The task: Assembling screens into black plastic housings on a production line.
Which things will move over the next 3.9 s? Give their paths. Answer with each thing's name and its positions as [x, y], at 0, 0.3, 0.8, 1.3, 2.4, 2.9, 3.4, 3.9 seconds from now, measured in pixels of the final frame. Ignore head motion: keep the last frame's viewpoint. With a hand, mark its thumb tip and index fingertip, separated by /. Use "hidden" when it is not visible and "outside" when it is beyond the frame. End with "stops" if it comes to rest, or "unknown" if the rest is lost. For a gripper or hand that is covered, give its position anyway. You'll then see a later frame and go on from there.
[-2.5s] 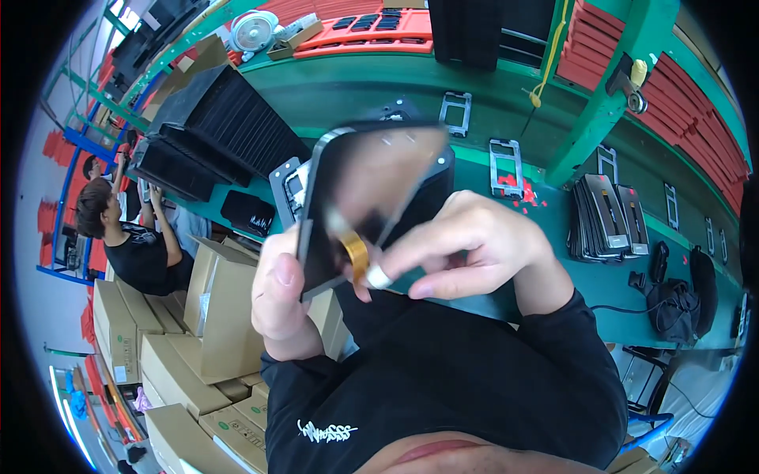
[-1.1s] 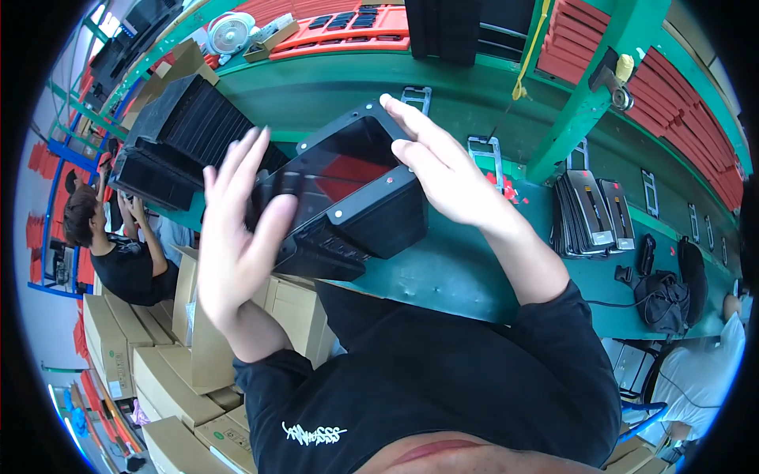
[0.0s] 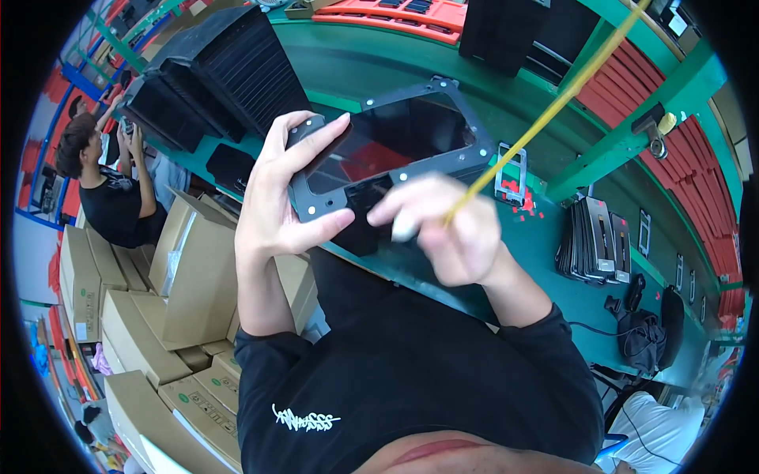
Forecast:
phone screen with flex cable: [385, 142] [329, 92] hidden hidden hidden hidden hidden hidden
phone screen with flex cable: [601, 235] [601, 235] [601, 235] [601, 235] [601, 235] [544, 223] [491, 260] [486, 239]
black plastic housing tray: [389, 152] [329, 97] [332, 131] [334, 122] hidden hidden hidden hidden
silver metal phone frame: [444, 83] [444, 83] [431, 87] [419, 50] [382, 143] stops
thin metal pick on yellow cord: [409, 216] [627, 182] [599, 161] stops
left hand: [343, 227]/[341, 122] [282, 125]/[295, 108] [305, 195]/[296, 167] [297, 221]/[266, 130] [207, 353]/[242, 264] [482, 283]/[484, 210] [472, 292]/[492, 239] [441, 240]/[481, 241]
right hand: [418, 240]/[403, 225] [648, 159]/[636, 127] [447, 80]/[443, 78] [445, 49]/[458, 52] [565, 180]/[569, 175] [551, 254]/[557, 239] [510, 245]/[501, 246] [539, 231]/[541, 210]

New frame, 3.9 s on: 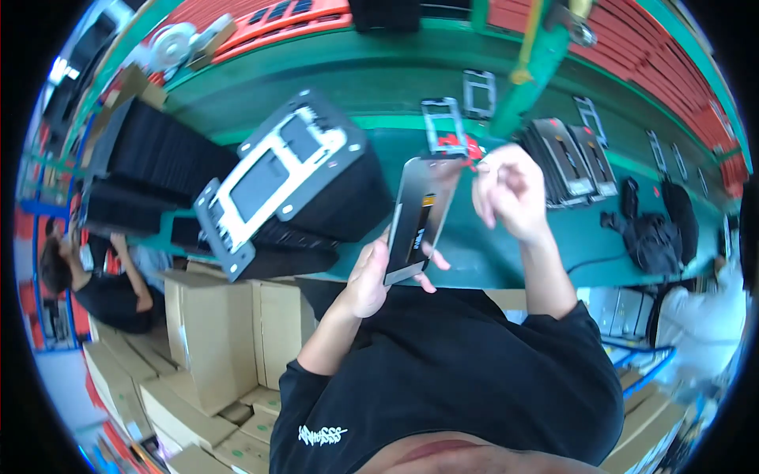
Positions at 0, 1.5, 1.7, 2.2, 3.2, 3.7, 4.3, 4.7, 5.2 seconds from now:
phone screen with flex cable: [421, 219] [274, 169] [284, 168] [274, 178] hidden hidden hidden hidden hidden
black plastic housing tray: [279, 180] [279, 180] [279, 180] [280, 184] [243, 170] [248, 167] hidden hidden hidden
silver metal phone frame: [444, 127] [444, 127] [444, 127] [444, 127] [444, 127] [432, 126] [285, 153] [262, 192] [282, 173]
thin metal pick on yellow cord: [518, 85] [518, 85] [492, 73] [401, 42] hidden hidden hidden hidden hidden
left hand: [372, 240]/[426, 218] [268, 212]/[224, 137] [232, 245]/[224, 196] [270, 281]/[232, 185] [236, 224]/[219, 207] [224, 234]/[193, 203] [274, 269]/[194, 182] [279, 262]/[242, 199] [312, 370]/[356, 339]
right hand: [478, 187]/[473, 163] [338, 130]/[315, 85] [338, 127]/[312, 95] [401, 46]/[374, 83] [460, 65]/[444, 79] [451, 117]/[456, 110] [318, 112]/[334, 96] [291, 191]/[306, 172] [561, 169]/[565, 155]

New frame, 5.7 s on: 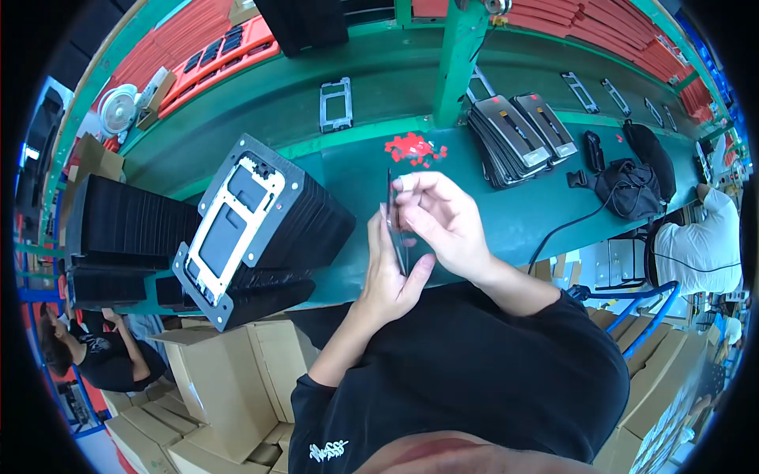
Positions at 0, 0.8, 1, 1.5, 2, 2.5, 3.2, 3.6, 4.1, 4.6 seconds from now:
phone screen with flex cable: [395, 225] [354, 230] [296, 242] [179, 275] [230, 201] [233, 222] [237, 218] [239, 222] [237, 225] [213, 231]
black plastic housing tray: [235, 228] [235, 228] [235, 228] [235, 228] [235, 228] [235, 228] [235, 228] [235, 228] [246, 228] [214, 236]
thin metal pick on yellow cord: hidden hidden hidden hidden hidden hidden hidden [626, 74] [251, 299] hidden
left hand: [430, 258]/[385, 197] [324, 261]/[368, 221] [269, 315]/[324, 256] [195, 391]/[192, 272] [234, 244]/[190, 179] [244, 262]/[187, 196] [220, 292]/[195, 239] [235, 298]/[196, 234] [257, 315]/[206, 239] [230, 276]/[204, 257]
right hand: [408, 213]/[399, 186] [395, 177]/[384, 158] [370, 295]/[348, 302] [314, 264]/[282, 267] [278, 139]/[259, 116] [276, 171]/[263, 131] [534, 17]/[542, 18] [616, 67]/[597, 40] [302, 295]/[279, 305] [422, 75]/[419, 95]

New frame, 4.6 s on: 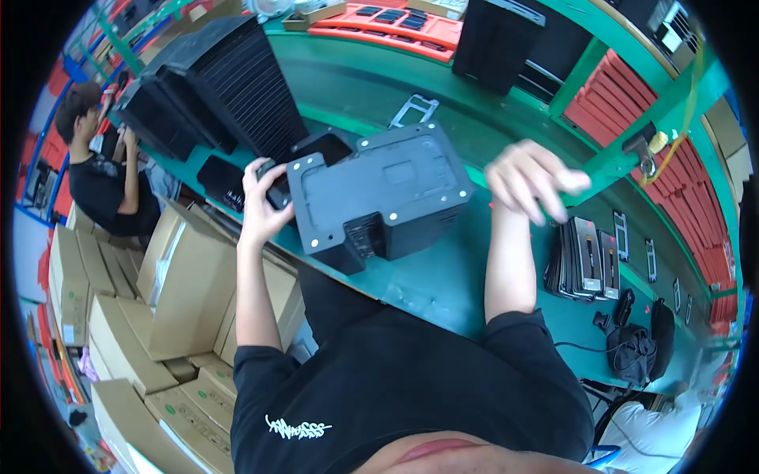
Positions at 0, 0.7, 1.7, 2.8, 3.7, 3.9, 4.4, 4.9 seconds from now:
phone screen with flex cable: [588, 255] [588, 255] [588, 255] [470, 282] [433, 212] [376, 160] [417, 156] [407, 175]
silver metal phone frame: [414, 113] [436, 104] [410, 183] [410, 183] [410, 183] [410, 183] [410, 183] hidden
left hand: [293, 202]/[285, 168] [300, 213]/[286, 167] [268, 256]/[226, 177] [453, 313]/[465, 254] [343, 299]/[320, 138] [325, 195]/[301, 107] [400, 188]/[384, 108] [374, 199]/[364, 114]
right hand: [586, 185]/[578, 197] [453, 105]/[464, 105] [511, 193]/[516, 185] [495, 282]/[482, 283] [466, 232]/[452, 222] [485, 125]/[466, 123] [459, 141]/[448, 113] [440, 162]/[445, 122]

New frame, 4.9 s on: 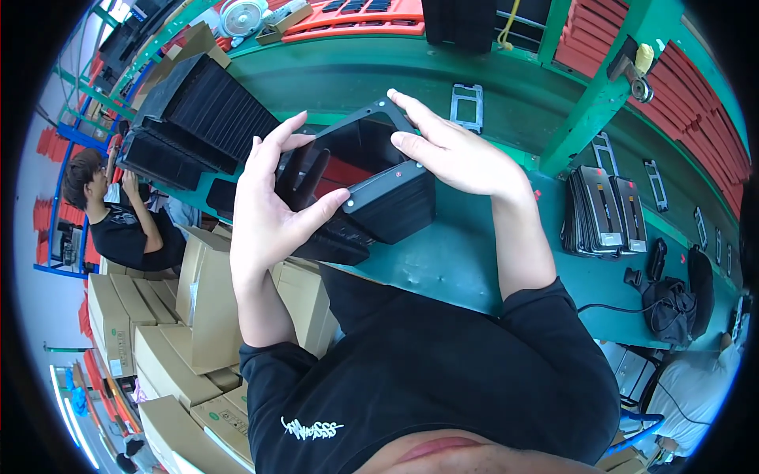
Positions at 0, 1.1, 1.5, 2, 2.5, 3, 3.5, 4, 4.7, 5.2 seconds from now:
phone screen with flex cable: [342, 164] [340, 172] [333, 168] [302, 152] stops
phone screen with flex cable: [601, 206] [601, 206] [601, 206] [601, 206] [601, 206] [601, 206] [601, 206] [607, 201] [467, 264] [424, 236]
black plastic housing tray: [346, 171] [346, 171] [319, 183] [292, 161] [275, 168] stops
silver metal phone frame: [466, 107] [466, 107] [466, 107] [466, 107] [429, 84] [324, 184] [330, 173] [343, 169] stops
thin metal pick on yellow cord: hidden [332, 251] [307, 234] hidden hidden hidden hidden hidden hidden hidden
left hand: [337, 192]/[304, 116] [325, 270]/[306, 164] [309, 237]/[297, 158] [288, 214]/[276, 179] [294, 210]/[266, 172] [331, 250]/[276, 158] [325, 246]/[300, 186] [303, 341]/[359, 323] [463, 289]/[458, 228] [378, 248]/[444, 228]
right hand: [396, 139]/[401, 96] [424, 235]/[412, 241] [366, 215]/[351, 220] [484, 57]/[463, 71] [449, 76]/[459, 74] [359, 161]/[377, 151] [363, 167]/[383, 155] [604, 228]/[610, 214] [478, 255]/[475, 253] [467, 214]/[458, 186]

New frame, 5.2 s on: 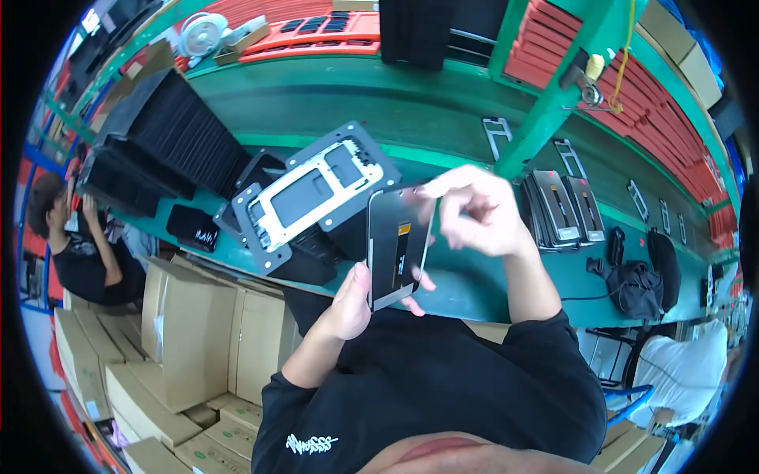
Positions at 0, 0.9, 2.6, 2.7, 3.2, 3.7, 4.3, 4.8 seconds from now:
phone screen with flex cable: [398, 246] [339, 157] [328, 182] [316, 191] [294, 160] [263, 170] stops
black plastic housing tray: [314, 193] [314, 193] [314, 193] [314, 193] [298, 167] [261, 176] stops
silver metal phone frame: [498, 136] [498, 136] [498, 136] [498, 136] [498, 136] [460, 112] [429, 95] [308, 194]
thin metal pick on yellow cord: hidden hidden [668, 247] [380, 265] [363, 178] hidden hidden hidden
left hand: [355, 261]/[414, 239] [329, 200]/[294, 131] [285, 255]/[277, 195] [302, 292]/[277, 198] [250, 218]/[259, 171] [250, 233]/[235, 198] [238, 247]/[209, 195] [309, 266]/[248, 182]
right hand: [438, 222]/[429, 196] [384, 127]/[372, 111] [636, 225]/[626, 223] [400, 275]/[373, 273] [371, 179]/[358, 169] [442, 82]/[413, 104] [442, 94]/[451, 96] [330, 168]/[349, 164]

